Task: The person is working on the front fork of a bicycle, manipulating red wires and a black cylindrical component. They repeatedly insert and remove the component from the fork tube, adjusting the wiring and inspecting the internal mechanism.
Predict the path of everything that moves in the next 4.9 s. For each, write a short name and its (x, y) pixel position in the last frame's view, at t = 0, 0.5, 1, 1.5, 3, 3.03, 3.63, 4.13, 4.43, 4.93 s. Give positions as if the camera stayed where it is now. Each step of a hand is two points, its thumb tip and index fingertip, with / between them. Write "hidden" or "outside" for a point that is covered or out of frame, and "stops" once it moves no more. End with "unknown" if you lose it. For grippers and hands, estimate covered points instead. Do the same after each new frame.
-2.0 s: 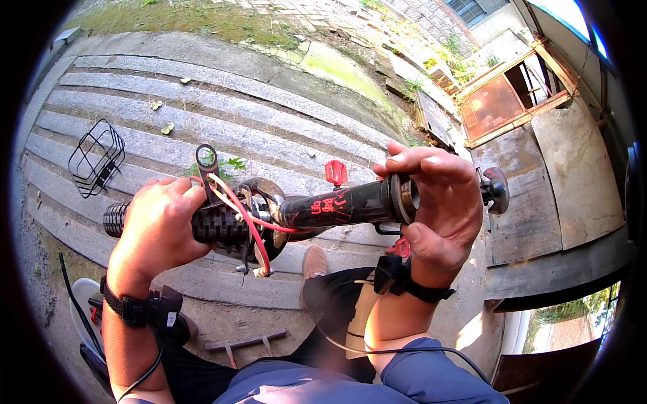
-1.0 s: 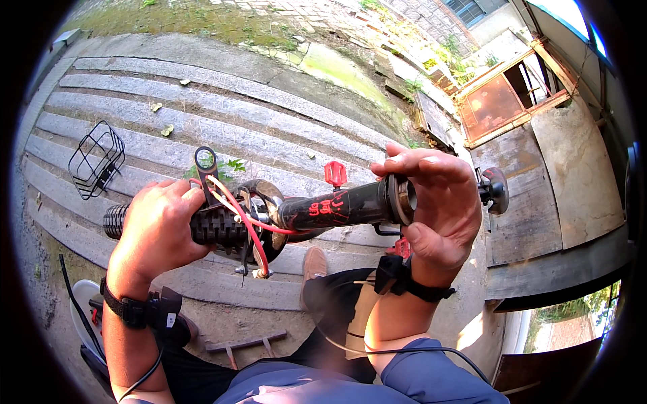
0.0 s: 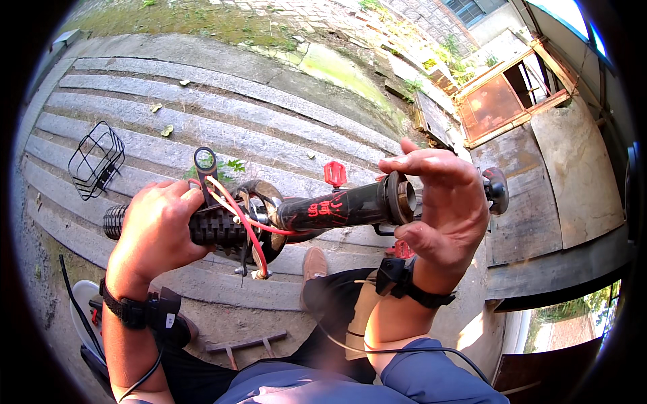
right hand: (393, 248)/(423, 153) (391, 234)/(412, 158) (387, 236)/(419, 158) (388, 232)/(413, 156) (388, 237)/(416, 152) (384, 234)/(417, 152) (400, 234)/(413, 157) (397, 237)/(415, 145) (397, 235)/(415, 149) (389, 248)/(416, 147)

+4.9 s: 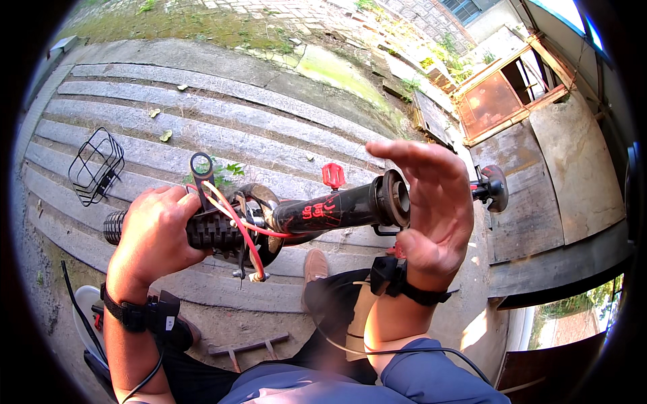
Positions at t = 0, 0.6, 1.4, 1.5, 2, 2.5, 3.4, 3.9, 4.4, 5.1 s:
dark metal threaded headset ring: (396, 198) (397, 196) (396, 196) (399, 196) (403, 195) (408, 193) (409, 190) (408, 190) (404, 194) (402, 194)
right hand: (384, 249)/(410, 147) (383, 234)/(406, 147) (381, 234)/(407, 151) (382, 237)/(412, 153) (401, 240)/(416, 153) (404, 243)/(427, 140) (400, 240)/(424, 151) (402, 237)/(423, 149) (391, 257)/(414, 145) (383, 239)/(410, 149)

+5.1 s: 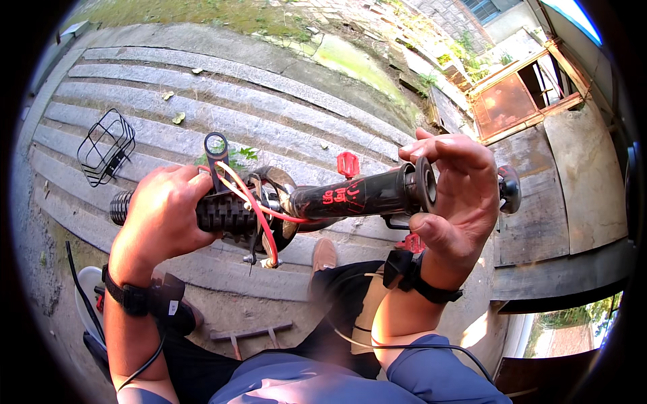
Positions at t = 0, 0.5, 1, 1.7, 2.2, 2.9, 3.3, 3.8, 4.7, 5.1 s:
right hand: (404, 230)/(436, 140) (408, 227)/(437, 141) (417, 228)/(446, 140) (408, 226)/(437, 139) (411, 237)/(439, 143) (403, 223)/(432, 146) (394, 230)/(432, 143) (401, 230)/(441, 139) (395, 239)/(432, 143) (402, 233)/(437, 148)

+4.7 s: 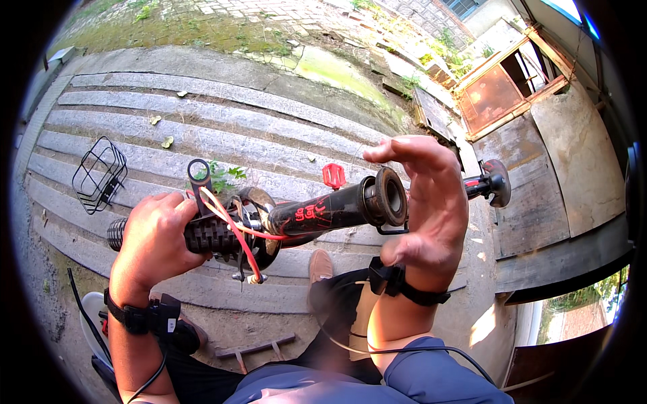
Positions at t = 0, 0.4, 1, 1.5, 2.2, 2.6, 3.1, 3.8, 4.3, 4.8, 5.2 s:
dark metal threaded headset ring: (391, 196) (388, 196) (390, 197) (381, 197) stops
small black and red bicycle: (314, 216) (314, 216) (314, 216) (303, 218) (305, 218) (301, 216) (300, 222) stops
right hand: (368, 248)/(398, 150) (374, 242)/(402, 154) (371, 238)/(401, 157) (355, 242)/(382, 161) (353, 249)/(377, 156) (352, 238)/(376, 157) (357, 235)/(376, 164) (346, 242)/(377, 160) (356, 233)/(381, 163) (351, 270)/(381, 152) (361, 249)/(387, 143)

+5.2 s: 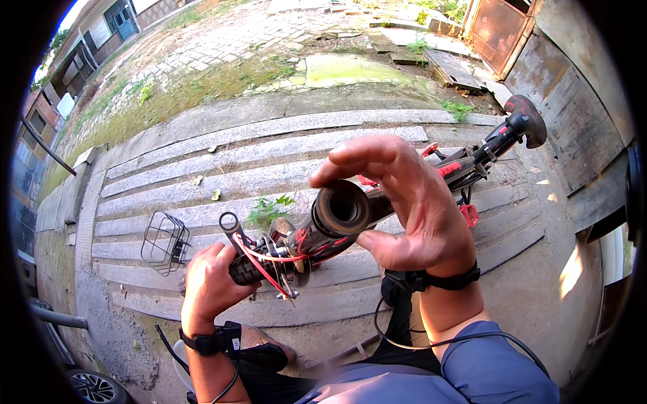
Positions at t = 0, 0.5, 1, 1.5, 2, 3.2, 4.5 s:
dark metal threaded headset ring: (343, 207) (345, 205) (343, 206) (347, 203) (351, 202) (393, 134) (366, 201)
small black and red bicycle: (340, 233) (341, 232) (337, 234) (341, 232) (343, 233) (357, 220) (341, 218)
right hand: (345, 259)/(335, 154) (348, 243)/(332, 164) (342, 248)/(337, 160) (346, 245)/(344, 156) (355, 240)/(347, 161) (413, 139)/(393, 100) (335, 253)/(319, 198)

